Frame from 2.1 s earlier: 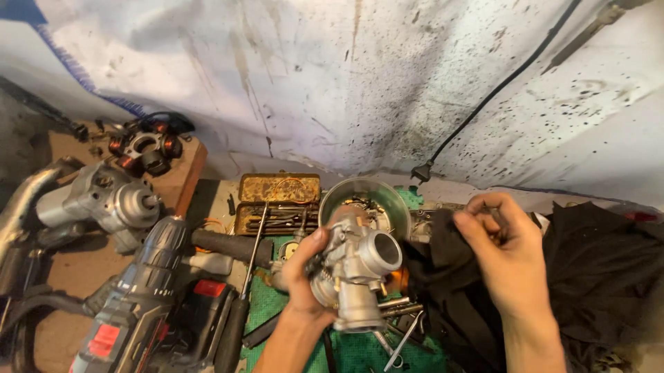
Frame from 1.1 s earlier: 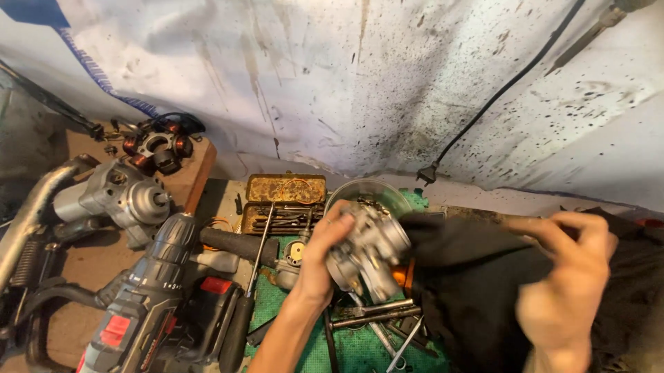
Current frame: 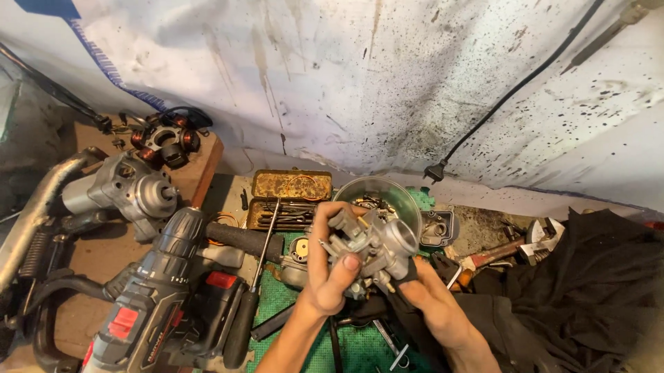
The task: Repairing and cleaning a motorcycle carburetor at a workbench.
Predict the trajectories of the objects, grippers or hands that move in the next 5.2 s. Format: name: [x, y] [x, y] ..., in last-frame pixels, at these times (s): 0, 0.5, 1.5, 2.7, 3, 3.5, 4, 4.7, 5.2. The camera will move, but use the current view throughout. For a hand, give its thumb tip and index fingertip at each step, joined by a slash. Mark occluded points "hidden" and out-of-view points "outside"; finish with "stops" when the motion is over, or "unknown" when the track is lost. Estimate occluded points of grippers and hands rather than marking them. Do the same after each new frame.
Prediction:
silver carburetor body: [373, 249] [372, 246] [398, 286] [404, 295] [380, 282] [397, 301] [350, 280] [351, 280] [380, 325]
black cloth rag: [411, 309] [404, 297] [450, 259] [424, 251] [429, 267] [424, 254] [447, 257] [406, 328] [434, 331]
left hand: [356, 257]/[349, 208] [352, 255]/[350, 205] [404, 322]/[380, 264] [395, 328]/[416, 327] [392, 331]/[384, 306] [390, 332]/[409, 328] [328, 312]/[329, 237] [329, 299]/[343, 233] [351, 333]/[374, 302]
right hand: [409, 280]/[388, 258] [405, 268]/[379, 260] [428, 275]/[419, 222] [423, 257]/[408, 251] [420, 265]/[400, 242] [418, 262]/[407, 254] [505, 235]/[452, 207] [387, 342]/[379, 291] [402, 347]/[419, 310]

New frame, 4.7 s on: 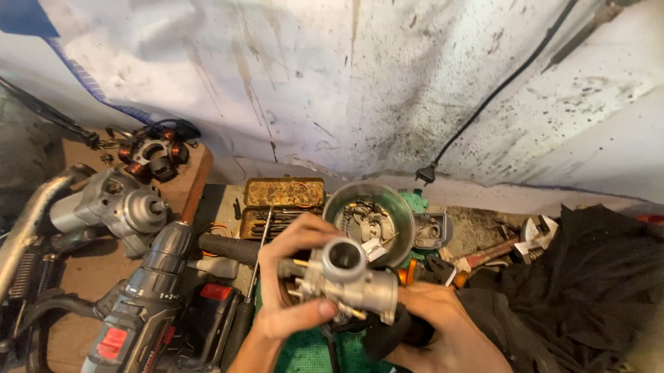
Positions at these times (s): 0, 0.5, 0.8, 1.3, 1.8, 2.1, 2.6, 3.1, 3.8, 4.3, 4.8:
silver carburetor body: [344, 285] [371, 333] [357, 328] [331, 254] [354, 260] [362, 277] [358, 285] [371, 285] [360, 264] [411, 311] [403, 307]
black cloth rag: [403, 332] [431, 333] [420, 351] [449, 307] [427, 288] [421, 305] [420, 300] [431, 308] [429, 288] [460, 293] [459, 305]
left hand: [322, 305]/[336, 237] [341, 343]/[366, 309] [341, 346]/[355, 290] [304, 247]/[337, 217] [328, 228]/[353, 222] [355, 253]/[353, 233] [353, 293]/[354, 239] [363, 270]/[358, 243] [376, 280]/[336, 231] [409, 337]/[386, 314] [398, 339]/[387, 322]
right hand: [384, 346]/[375, 294] [399, 350]/[415, 313] [396, 359]/[390, 326] [476, 319]/[474, 302] [415, 290]/[428, 244] [401, 291]/[410, 264] [392, 289]/[404, 266] [411, 281]/[421, 263] [402, 275]/[413, 238] [439, 272]/[435, 267] [430, 289]/[439, 281]

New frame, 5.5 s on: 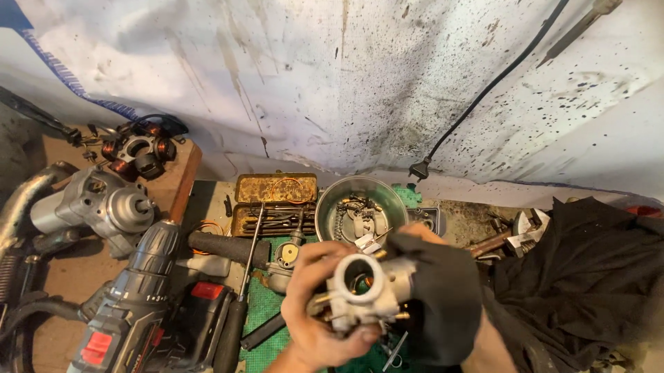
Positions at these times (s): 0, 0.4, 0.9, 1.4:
silver carburetor body: [363, 292] [399, 316] [366, 266] [295, 282]
black cloth rag: [444, 295] [446, 284] [493, 309] [493, 309]
left hand: [387, 338]/[348, 269] [411, 332]/[404, 312] [377, 289]/[353, 235] [257, 257]/[312, 239]
right hand: [393, 288]/[388, 259] [405, 298]/[413, 274] [452, 283]/[462, 258] [429, 255]/[419, 238]

